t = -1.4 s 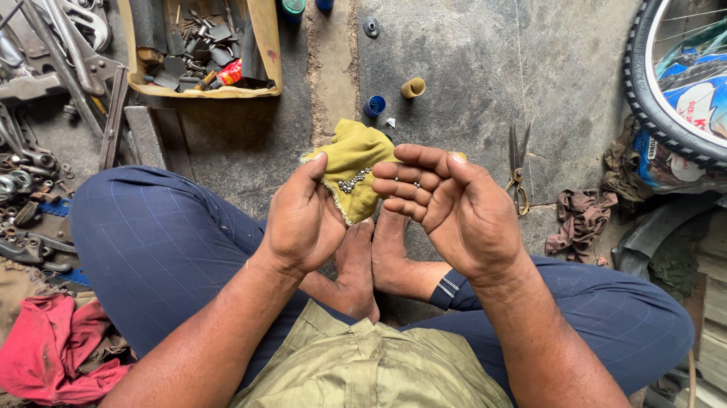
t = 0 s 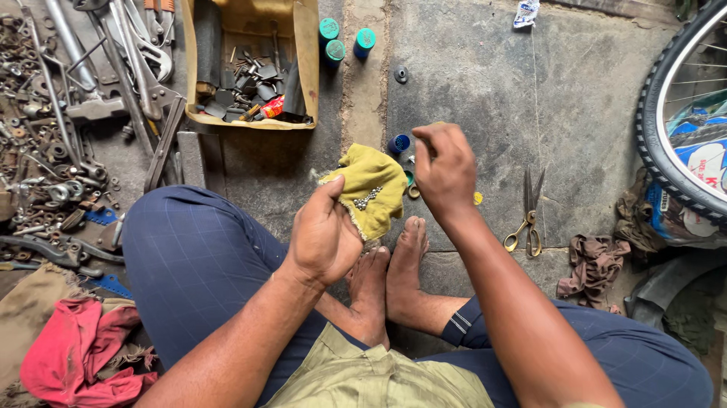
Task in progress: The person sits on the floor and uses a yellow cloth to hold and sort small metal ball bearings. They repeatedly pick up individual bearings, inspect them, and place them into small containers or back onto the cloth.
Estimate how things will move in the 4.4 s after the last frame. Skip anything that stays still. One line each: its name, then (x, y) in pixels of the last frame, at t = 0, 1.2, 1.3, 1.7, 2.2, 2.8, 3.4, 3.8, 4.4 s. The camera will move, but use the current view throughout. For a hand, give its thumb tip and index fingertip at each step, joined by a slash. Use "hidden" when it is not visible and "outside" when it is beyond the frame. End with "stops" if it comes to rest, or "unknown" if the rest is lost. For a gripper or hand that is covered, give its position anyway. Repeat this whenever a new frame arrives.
yellow cloth: (370, 188) (387, 199) stops
cluster of small ball bearings: (366, 198) (382, 215) (387, 210) (382, 212) (386, 208) stops
left hand: (335, 177)/(371, 165) (356, 187)/(398, 182) (357, 187)/(400, 181) (356, 186)/(398, 180) (357, 186)/(398, 177) (355, 186)/(398, 178) (355, 186)/(395, 177) (356, 186)/(401, 180) (360, 189)/(398, 182)
right hand: (419, 143)/(417, 134) (387, 254)/(391, 204) (401, 247)/(404, 201) (387, 254)/(394, 207) (376, 272)/(378, 220) (374, 274)/(378, 219) (379, 265)/(381, 214) (418, 224)/(419, 194) (404, 217)/(407, 198)

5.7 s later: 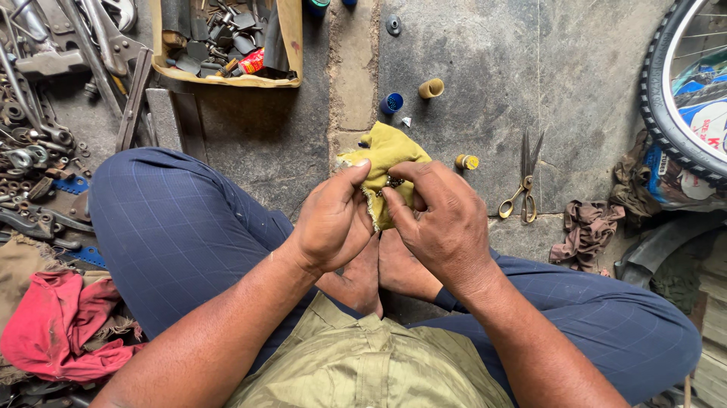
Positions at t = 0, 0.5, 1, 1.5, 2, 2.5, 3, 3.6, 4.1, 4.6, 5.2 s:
cluster of small ball bearings: (393, 181) (389, 186) (392, 180) (391, 183) (390, 189) (394, 188) (388, 193) (387, 194) (387, 195) (391, 182) (376, 168)
left hand: (359, 161)/(395, 155) (364, 165)/(398, 159) (357, 158)/(400, 153) (358, 160)/(396, 153) (364, 165)/(399, 160) (364, 160)/(405, 157) (365, 163)/(398, 159) (366, 165)/(399, 161) (365, 164)/(403, 161) (359, 156)/(402, 152) (338, 144)/(381, 132)
right hand: (384, 191)/(396, 168) (392, 191)/(402, 176) (429, 181)/(431, 172) (400, 193)/(404, 172) (405, 198)/(409, 183) (423, 190)/(418, 177) (400, 199)/(400, 183) (398, 200)/(404, 185) (401, 199)/(409, 187) (479, 163)/(454, 150) (498, 150)/(451, 138)

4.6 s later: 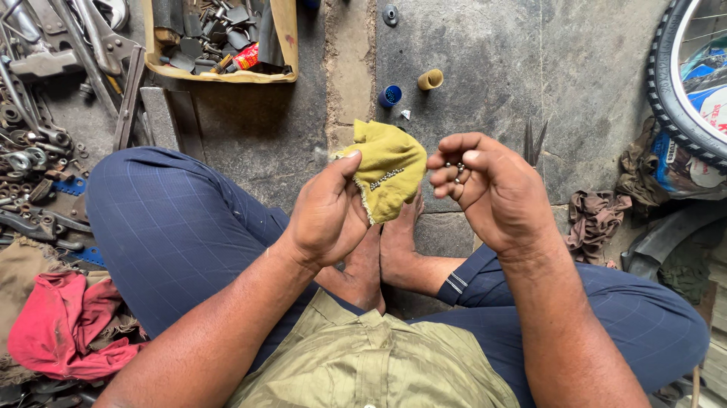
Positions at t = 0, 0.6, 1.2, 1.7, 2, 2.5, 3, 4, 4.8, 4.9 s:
yellow cloth: (384, 168) (369, 154) (370, 150) (364, 149) (362, 144) (355, 143) (359, 145) (363, 143) (367, 163) (375, 170)
cluster of small ball bearings: (385, 178) (369, 164) (367, 161) (361, 157) (360, 154) (351, 153) (356, 155) (360, 156) (366, 171) (375, 177)
small tan container cap: hidden hidden hidden (416, 151) (416, 151) (416, 151) (414, 150) (440, 82) (435, 92) (435, 92)
left hand: (351, 153)/(395, 147) (329, 141)/(373, 128) (326, 139)/(370, 124) (319, 137)/(363, 122) (319, 134)/(361, 120) (310, 134)/(352, 121) (316, 137)/(357, 121) (321, 139)/(362, 125) (333, 151)/(373, 137) (340, 156)/(379, 145)
right hand: (473, 156)/(448, 144) (491, 142)/(444, 132) (490, 140)/(442, 130) (500, 139)/(493, 127) (444, 151)/(439, 146) (444, 82)/(439, 84) (406, 158)/(420, 140) (434, 94)/(444, 81) (437, 136)/(438, 122) (434, 162)/(430, 147)

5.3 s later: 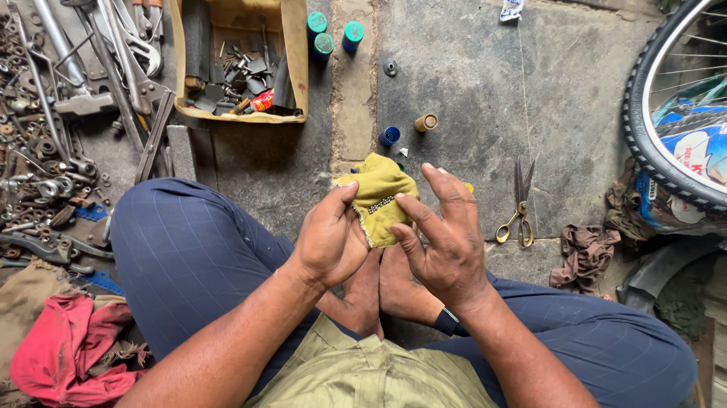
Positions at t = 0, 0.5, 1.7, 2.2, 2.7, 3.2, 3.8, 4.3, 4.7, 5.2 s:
yellow cloth: (381, 197) (376, 185) (383, 210) (384, 223) (378, 226) (377, 247) (473, 230) (319, 224) (280, 181) (280, 181)
cluster of small ball bearings: (381, 204) (380, 200) (381, 217) (374, 229) (367, 235) (365, 235) (355, 236) (360, 199) (365, 177) (360, 163)
left hand: (351, 184)/(387, 175) (351, 179)/(389, 168) (355, 175)/(397, 176) (353, 176)/(402, 186) (343, 173)/(401, 184) (349, 177)/(406, 190) (322, 167)/(402, 171) (277, 123)/(404, 102) (281, 96)/(411, 71) (273, 90)/(404, 54)
right hand: (391, 226)/(403, 196) (363, 247)/(374, 209) (401, 209)/(408, 203) (390, 230)/(398, 225) (382, 237)/(393, 230) (396, 235)/(410, 229) (546, 193)/(529, 205) (351, 217)/(354, 200) (392, 243)/(408, 190) (346, 254)/(358, 172)

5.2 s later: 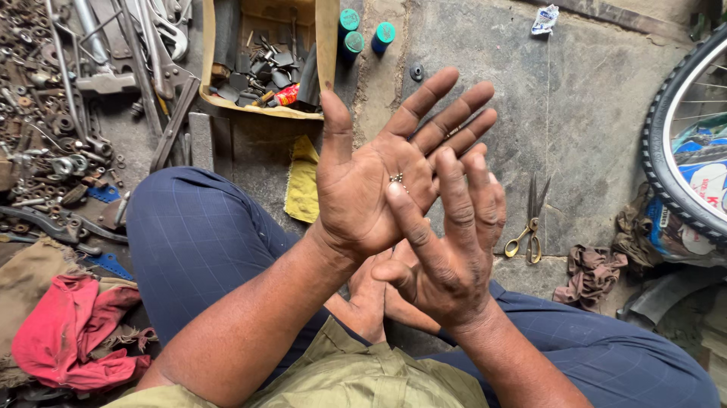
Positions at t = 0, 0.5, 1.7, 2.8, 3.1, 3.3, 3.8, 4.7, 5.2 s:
cluster of small ball bearings: (396, 179) (394, 199) (402, 209) stops
left hand: (318, 98)/(452, 75) (308, 100)/(454, 77) (327, 106)/(468, 89) (331, 111)/(469, 101) (340, 118)/(469, 112) (342, 118)/(471, 112) (345, 117)/(471, 113) (328, 113)/(464, 101) (322, 111)/(462, 94)
right hand: (376, 270)/(393, 188) (396, 291)/(408, 209) (392, 270)/(402, 184) (413, 216)/(417, 203) (411, 225)/(416, 210) (407, 219)/(410, 201) (411, 220)/(411, 206) (425, 232)/(417, 206) (436, 240)/(419, 222)

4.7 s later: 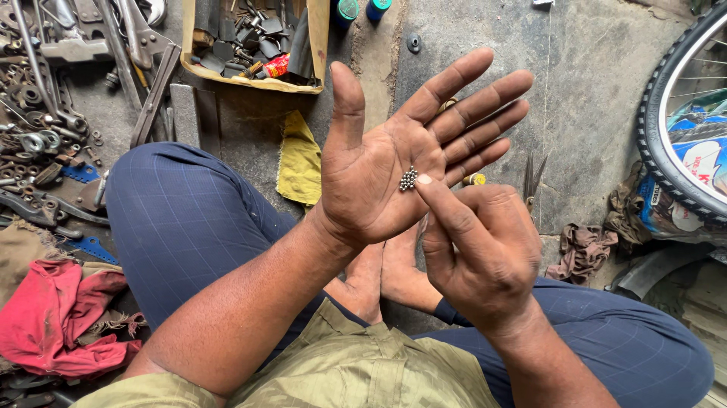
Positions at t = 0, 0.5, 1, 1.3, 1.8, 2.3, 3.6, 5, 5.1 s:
left hand: (326, 74)/(478, 61) (320, 72)/(476, 53) (324, 72)/(476, 57) (323, 74)/(475, 55) (326, 76)/(475, 55) (323, 75)/(474, 53) (324, 74)/(479, 62) (340, 79)/(476, 74) (340, 81)/(476, 73)
right hand: (431, 207)/(425, 179) (442, 216)/(427, 196) (441, 203)/(431, 180) (436, 207)/(425, 186) (423, 195)/(424, 175) (446, 211)/(433, 196) (426, 215)/(415, 194) (400, 211)/(403, 187) (400, 210)/(402, 188)

